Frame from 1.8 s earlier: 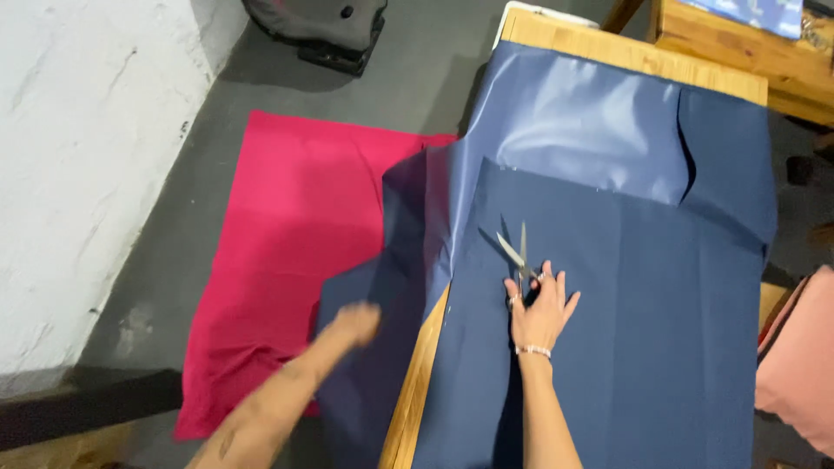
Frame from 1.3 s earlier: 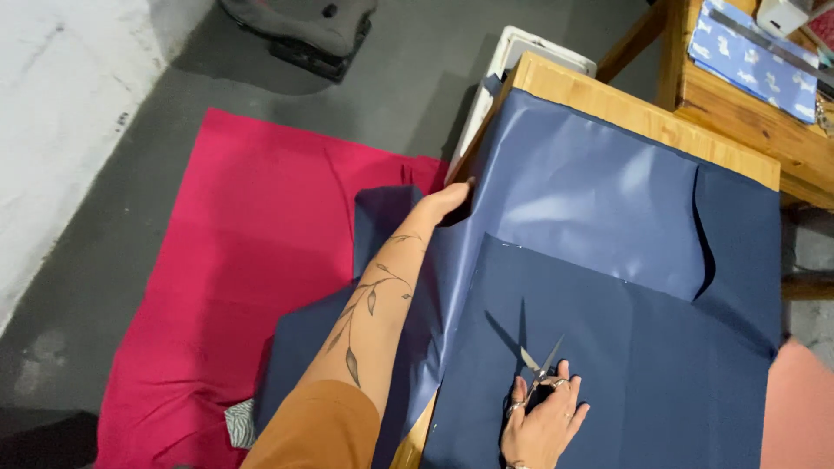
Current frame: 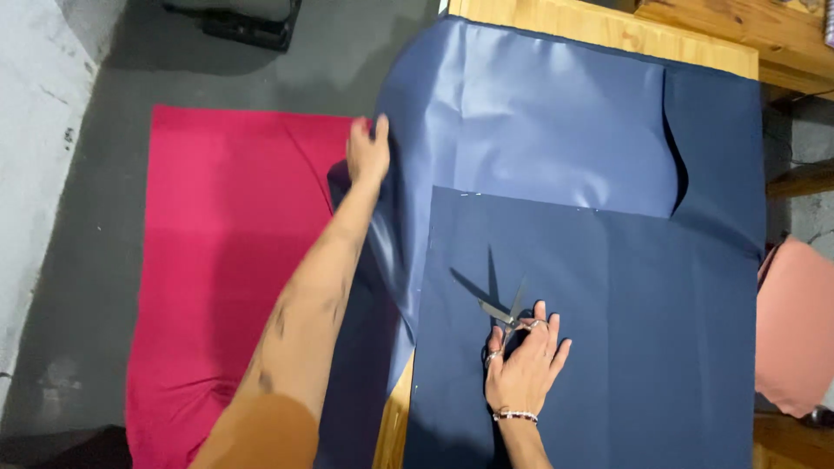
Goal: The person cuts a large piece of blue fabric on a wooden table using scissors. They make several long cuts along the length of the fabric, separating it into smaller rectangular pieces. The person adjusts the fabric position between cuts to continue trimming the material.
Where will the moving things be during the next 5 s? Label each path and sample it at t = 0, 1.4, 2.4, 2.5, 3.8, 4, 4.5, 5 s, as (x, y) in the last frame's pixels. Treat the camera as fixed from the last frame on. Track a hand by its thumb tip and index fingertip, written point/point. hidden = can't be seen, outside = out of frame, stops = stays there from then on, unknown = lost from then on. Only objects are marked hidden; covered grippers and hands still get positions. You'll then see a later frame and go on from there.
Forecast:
metal scissors: (512, 323) (522, 318) (416, 427) (417, 427) (418, 394) (419, 392) (421, 378) (423, 366)
large shiny blue fabric: (420, 189) (392, 274) (390, 285) (391, 285) (389, 277) stops
left hand: (382, 119)/(363, 120) (357, 380)/(358, 383) (360, 412)/(363, 426) (360, 412)/(362, 427) (360, 414)/(362, 429) stops
right hand: (499, 331)/(517, 328) (493, 339)/(527, 334) (392, 452)/outside (392, 451)/outside (398, 411)/(403, 452) (397, 408)/(405, 452) (398, 395)/(405, 437) (401, 383)/(407, 424)

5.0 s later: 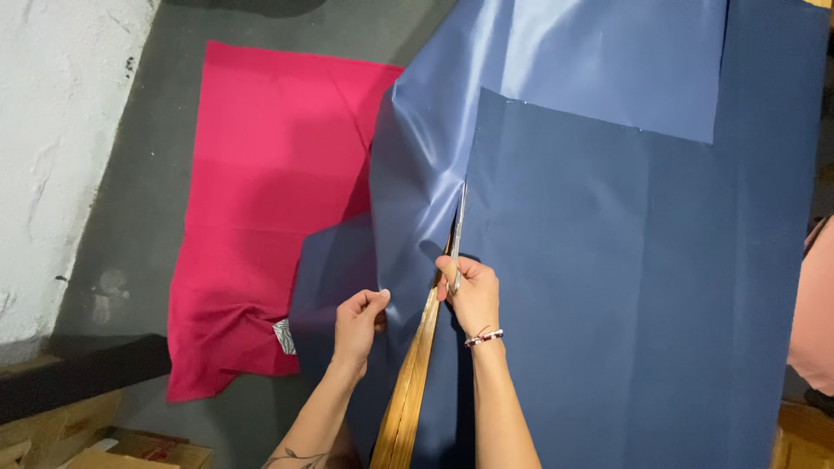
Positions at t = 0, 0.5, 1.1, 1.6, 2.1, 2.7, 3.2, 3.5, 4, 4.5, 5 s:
metal scissors: (457, 240) (460, 222) (470, 198) (474, 180) (473, 181) (475, 165) (476, 149) (475, 149) (473, 146) (477, 177) (568, 371)
left hand: (389, 295)/(390, 308) (387, 296)/(388, 309) (389, 295)/(390, 310) (389, 295)/(390, 311) (389, 297)/(390, 310) (389, 296)/(389, 312) (389, 298)/(387, 314) (389, 297)/(388, 313) (387, 296)/(378, 317) (377, 288)/(371, 303) (368, 272)/(364, 288)
right hand: (436, 252)/(437, 293) (439, 230)/(438, 274) (452, 215)/(445, 255) (449, 192)/(451, 238) (450, 195)/(457, 239) (453, 182)/(461, 223) (457, 162)/(457, 208) (452, 163)/(461, 205) (452, 157)/(462, 202) (460, 189)/(465, 235) (539, 360)/(562, 366)

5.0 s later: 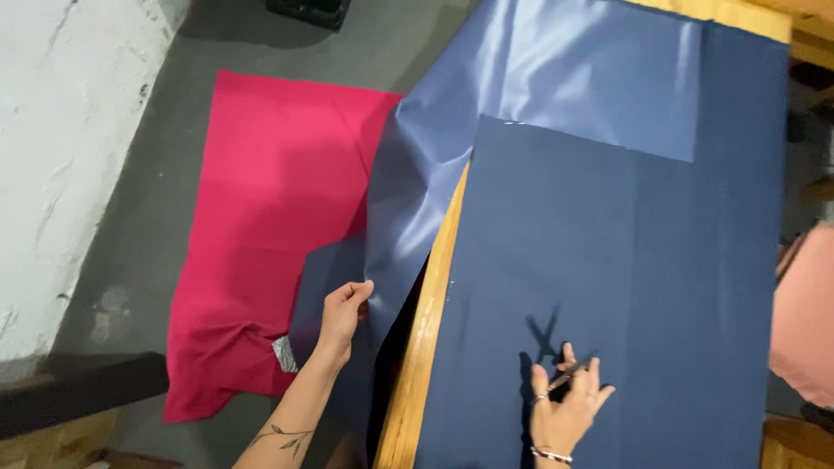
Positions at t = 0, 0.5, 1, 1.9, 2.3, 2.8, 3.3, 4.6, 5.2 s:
metal scissors: (564, 378) (537, 349) (545, 341) (463, 374) (469, 371) (509, 364) (501, 356) (404, 128) (415, 123)
large shiny blue fabric: (438, 151) (436, 140) (440, 146) (480, 149) stops
left hand: (372, 284)/(368, 298) (407, 294)/(405, 293) (418, 332)/(398, 311) outside (107, 447)/(128, 439) (168, 134)/(182, 140) (253, 88)/(260, 90) (495, 84)/(532, 87) (493, 95)/(537, 101)
right hand: (537, 367)/(558, 374) (513, 360)/(542, 359) (518, 360)/(552, 358) (431, 388)/(461, 406) (433, 379)/(467, 394) (472, 343)/(475, 378) (476, 330)/(467, 369) (391, 105)/(363, 110) (400, 97)/(374, 120)

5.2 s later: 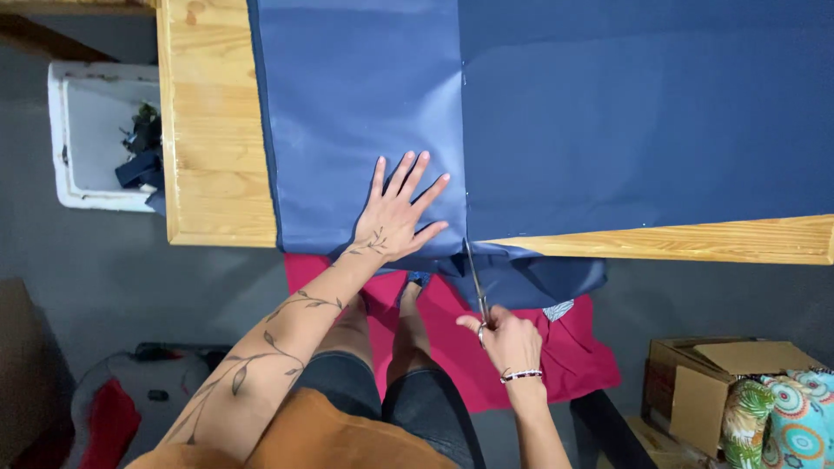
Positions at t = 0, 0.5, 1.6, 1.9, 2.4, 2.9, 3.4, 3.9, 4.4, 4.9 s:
metal scissors: (480, 292) (484, 288) (482, 291) (479, 293) (475, 290) (475, 289) (475, 286) (477, 278) (474, 268) (473, 254)
left hand: (448, 223)/(451, 175) (453, 240)/(493, 233) (456, 247)/(493, 234) (456, 248)/(492, 235) (453, 247)/(492, 223) (457, 246)/(485, 194) (455, 229)/(458, 170) stops
right hand: (464, 315)/(490, 333) (486, 327)/(504, 323) (484, 331)/(499, 329) (482, 330)/(491, 328) (462, 321)/(486, 334) (459, 317)/(480, 334) (458, 313)/(478, 330) (462, 305)/(481, 322) (458, 296)/(478, 313) (456, 279)/(475, 298)

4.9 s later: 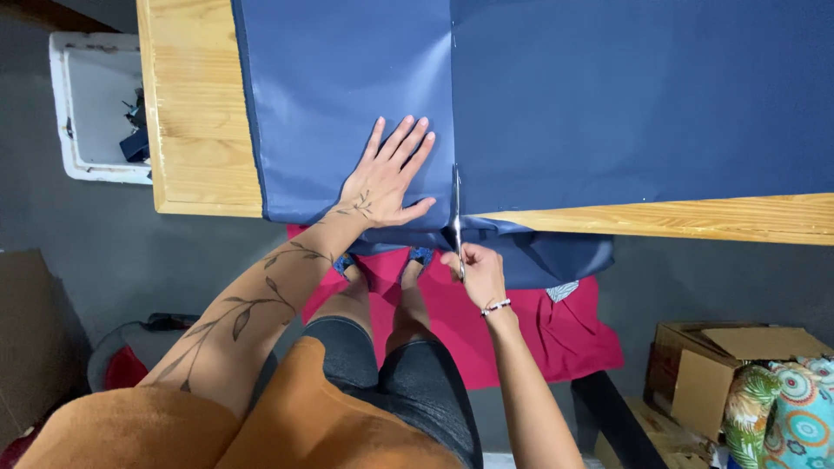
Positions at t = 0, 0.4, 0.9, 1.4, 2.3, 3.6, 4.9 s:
metal scissors: (457, 229) (457, 221) (460, 205) (457, 194) (457, 169) (455, 131) (455, 83)
left hand: (433, 200)/(436, 135) (433, 199)/(436, 135) (435, 201)/(438, 134) (439, 129)/(436, 90) (414, 64)/(404, 10) (414, 59)/(396, 3) (415, 62)/(396, 3)
right hand: (438, 255)/(458, 275) (438, 245)/(456, 268) (439, 229)/(459, 256) (436, 213)/(454, 241) (437, 189)/(454, 223) (438, 150)/(455, 184) (434, 95)/(449, 139)

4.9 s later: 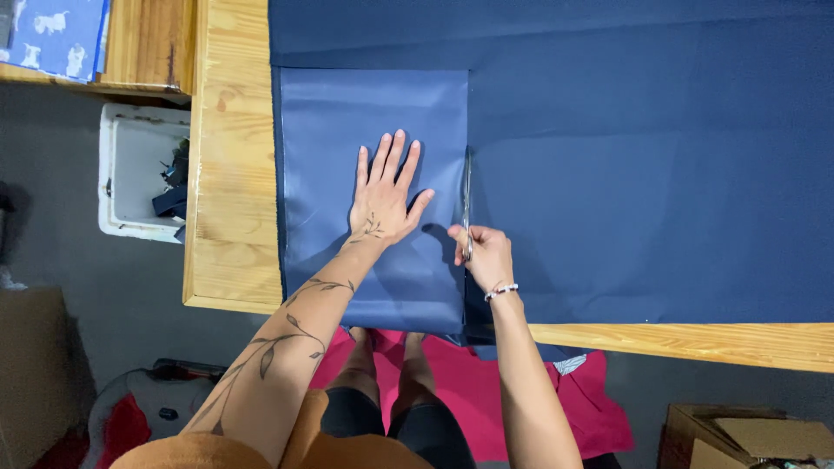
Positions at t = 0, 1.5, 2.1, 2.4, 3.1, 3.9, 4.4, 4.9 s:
metal scissors: (468, 212) (468, 159) (470, 143) (470, 131) (470, 130) (471, 136) (482, 153) (480, 147)
right hand: (448, 222)/(460, 259) (449, 171)/(458, 211) (447, 157)/(462, 195) (447, 147)/(461, 186) (446, 150)/(466, 186) (447, 151)/(466, 183) (473, 153)/(475, 195) (476, 148)/(480, 194)

